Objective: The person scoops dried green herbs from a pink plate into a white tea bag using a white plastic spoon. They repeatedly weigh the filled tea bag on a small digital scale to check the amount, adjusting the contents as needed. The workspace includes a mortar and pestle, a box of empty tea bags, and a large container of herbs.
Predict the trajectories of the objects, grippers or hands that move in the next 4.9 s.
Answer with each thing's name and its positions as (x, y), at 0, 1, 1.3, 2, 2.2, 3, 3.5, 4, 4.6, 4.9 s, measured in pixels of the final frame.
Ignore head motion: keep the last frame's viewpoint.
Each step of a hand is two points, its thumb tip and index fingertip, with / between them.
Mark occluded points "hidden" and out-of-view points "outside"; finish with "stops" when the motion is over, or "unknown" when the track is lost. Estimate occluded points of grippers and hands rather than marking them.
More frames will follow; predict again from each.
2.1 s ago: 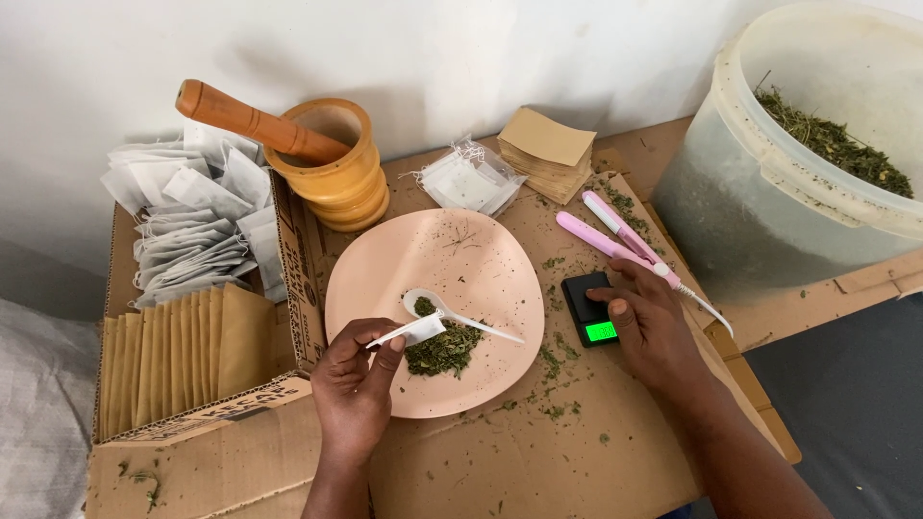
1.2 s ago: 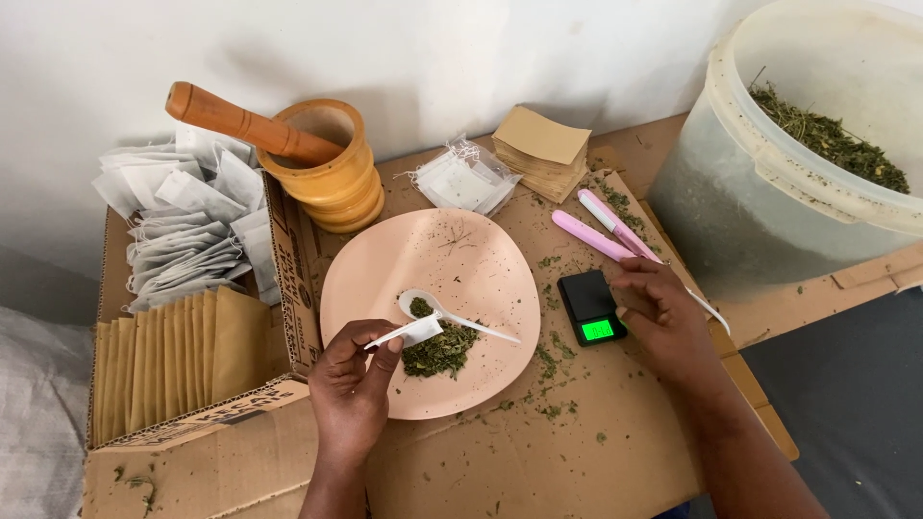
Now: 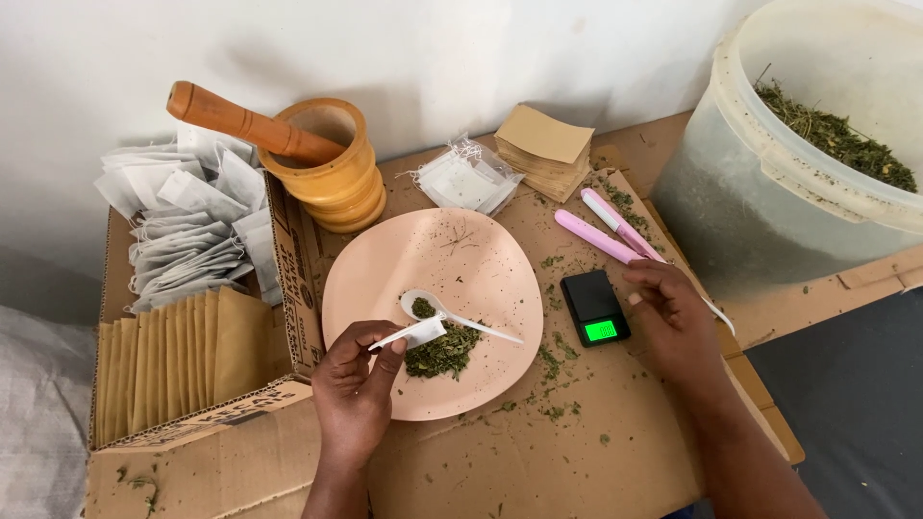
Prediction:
white tea bag: (417, 333) (556, 303) (606, 283) (592, 287) stops
left hand: (400, 340)/(401, 335) (427, 355)/(429, 342) (427, 351)/(429, 339) (427, 350)/(429, 340) (425, 349)/(425, 338) (413, 343)/(415, 329) stops
right hand: (636, 297)/(624, 276) (570, 298)/(571, 264) (617, 277)/(615, 245) (618, 269)/(618, 243) (633, 264)/(638, 239) (641, 264)/(638, 249) (640, 264)/(638, 249) (638, 268)/(637, 250) (627, 258)/(618, 251) (627, 260)/(618, 252)

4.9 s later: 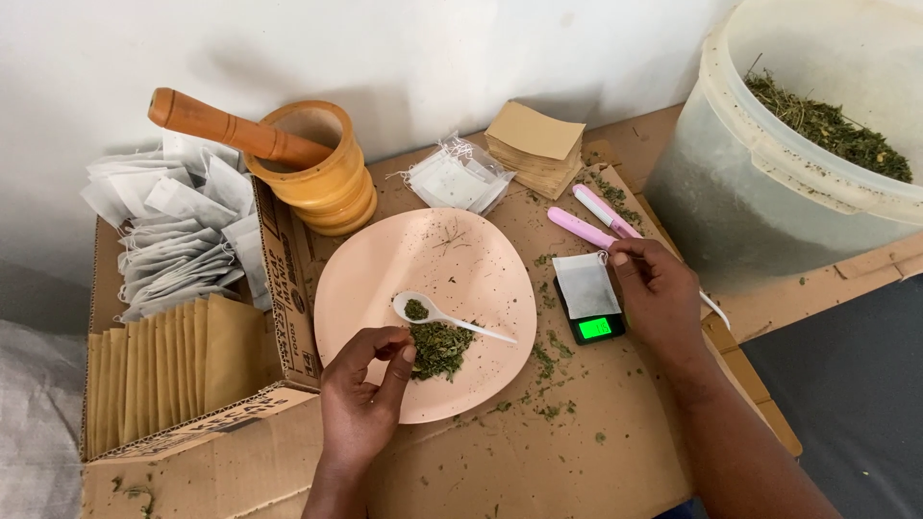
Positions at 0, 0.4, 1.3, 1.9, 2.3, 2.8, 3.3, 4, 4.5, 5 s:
white tea bag: (586, 285) (583, 285) (448, 308) (381, 341) (392, 341) (401, 348) (408, 353) (410, 352) (411, 350) (374, 336)
white plastic spoon: (447, 319) (447, 319) (447, 319) (447, 319) (450, 315) (467, 297) (457, 302) (447, 306) (445, 308) (461, 302)
left hand: (407, 347)/(410, 338) (408, 349)/(411, 339) (412, 363)/(378, 302) (380, 334)/(377, 334) (376, 333)/(382, 332) (378, 339)/(389, 332) (381, 341)/(395, 331) (378, 342)/(396, 337) (380, 340)/(400, 340) (345, 330)/(377, 313)
right hand: (619, 257)/(610, 249) (603, 254)/(600, 240) (466, 282)/(467, 258) (431, 307)/(427, 287) (467, 331)/(456, 315) (482, 307)/(469, 296) (477, 309)/(460, 294) (469, 311)/(449, 298) (472, 311)/(450, 300) (485, 310)/(472, 301)

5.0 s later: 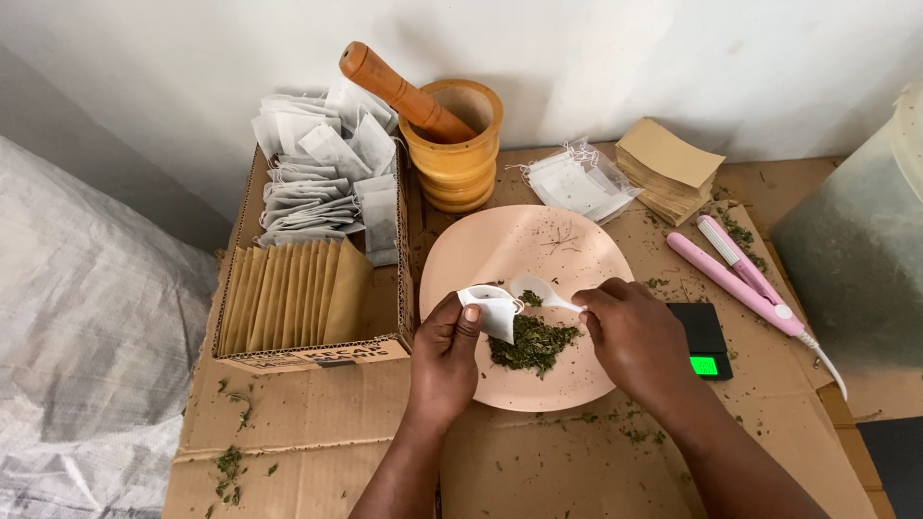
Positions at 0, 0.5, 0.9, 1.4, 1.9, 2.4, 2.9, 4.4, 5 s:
white tea bag: (492, 313) (518, 321) (530, 328) (522, 328) (510, 323) (506, 320) stops
left hand: (474, 300)/(501, 292) (501, 311)/(525, 305) (520, 329)/(528, 327) (522, 331)/(524, 327) (509, 325)/(511, 315) stops
right hand: (588, 316)/(575, 305) (533, 327)/(523, 314) (546, 317)/(536, 311) (538, 325)/(526, 312) (646, 324)/(630, 300) (734, 339)/(702, 322) (731, 336)/(700, 319) (732, 354)/(733, 316) (729, 359)/(728, 317)

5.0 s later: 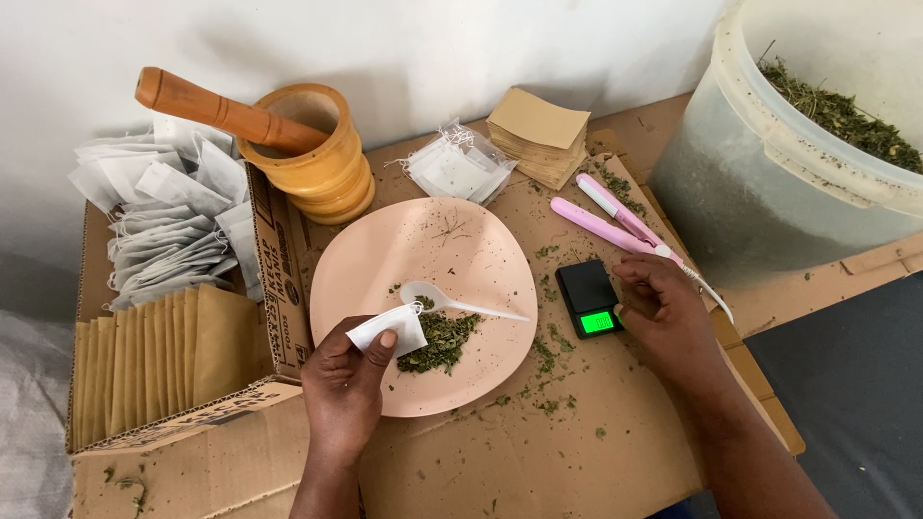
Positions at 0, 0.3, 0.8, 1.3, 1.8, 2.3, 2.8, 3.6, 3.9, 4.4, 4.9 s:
white tea bag: (394, 329) (394, 329) (406, 336) (469, 336) (595, 273) (591, 275) stops
left hand: (390, 334)/(391, 322) (389, 336)/(390, 321) (405, 340)/(407, 327) (418, 360)/(421, 342) (413, 352)/(413, 338) stops
right hand: (624, 310)/(614, 270) (624, 311)/(612, 268) (522, 344)/(516, 306) (499, 329)/(482, 318) (617, 256)/(623, 279) (609, 261)/(601, 260) (614, 257)/(611, 241) (635, 254)/(626, 248) stops

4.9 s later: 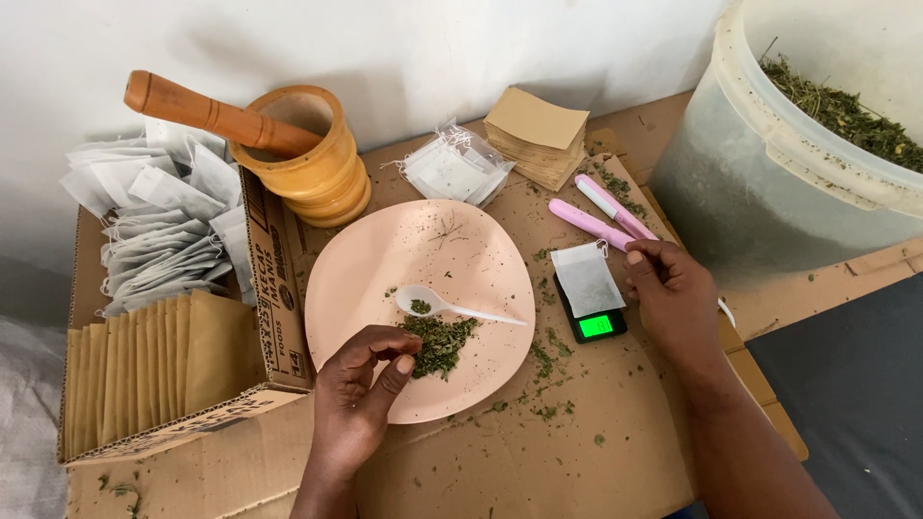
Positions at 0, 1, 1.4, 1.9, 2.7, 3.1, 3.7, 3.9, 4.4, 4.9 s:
white tea bag: (586, 280) (586, 280) (586, 280) (588, 279) (578, 260) (374, 334) (380, 333) (385, 334) (391, 342) (399, 357)
white plastic spoon: (453, 308) (453, 308) (453, 308) (453, 308) (453, 308) (450, 309) (447, 310) (454, 307) (437, 286) (408, 320)
left hand: (410, 358)/(411, 345) (411, 358)/(414, 344) (410, 358)/(412, 342) (410, 359)/(412, 343) (389, 353)/(390, 328) (372, 348)/(353, 309) (359, 329)/(363, 326) (357, 331)/(365, 328) (355, 333)/(368, 330) (373, 340)/(384, 343)
right hand: (634, 256)/(625, 250) (614, 256)/(611, 242) (613, 255)/(610, 241) (612, 255)/(606, 244) (630, 255)/(601, 247) (411, 350)/(393, 313) (476, 322)/(473, 312) (481, 312)/(480, 306) (467, 304)/(459, 289) (427, 346)/(411, 320)

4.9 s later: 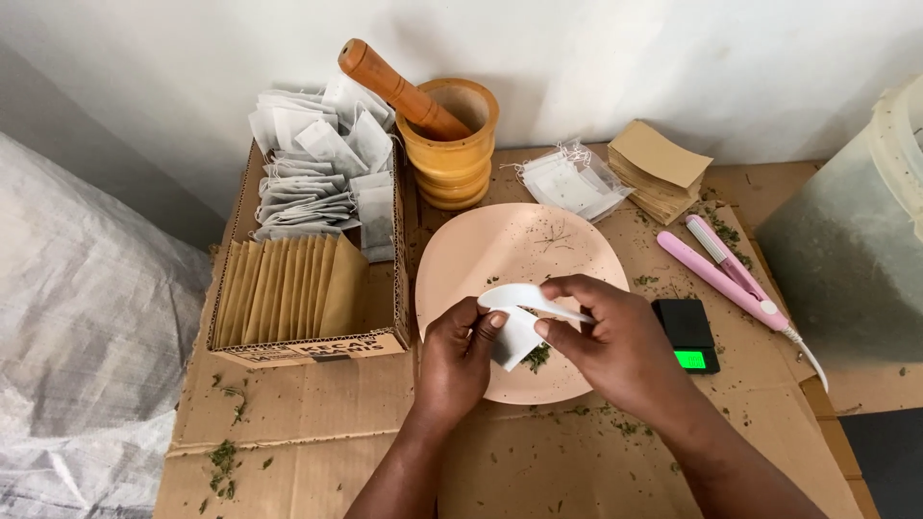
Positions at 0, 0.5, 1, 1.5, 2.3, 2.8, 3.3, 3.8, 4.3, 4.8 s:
white tea bag: (515, 336) (508, 328) (519, 327) (515, 326) (522, 333) (524, 312) (531, 307) stops
white plastic spoon: (542, 303) (542, 300) (571, 295) (582, 307) (587, 316) (599, 295) (604, 293) (603, 296) (605, 296) (624, 285)
left hand: (496, 314)/(502, 321) (517, 328)/(503, 305) (508, 324)/(501, 302) (505, 322)/(499, 301) (512, 328)/(506, 303) (519, 339)/(501, 281) (522, 336)/(501, 283) (524, 343)/(506, 292) stops
right hand: (550, 331)/(543, 304) (531, 318)/(536, 293) (600, 315)/(591, 293) (650, 328)/(619, 308) (608, 326)/(602, 305) (637, 283)/(625, 280) (639, 281)/(625, 280) (635, 274)/(623, 279) (640, 271)/(630, 275) (661, 259)/(648, 275)

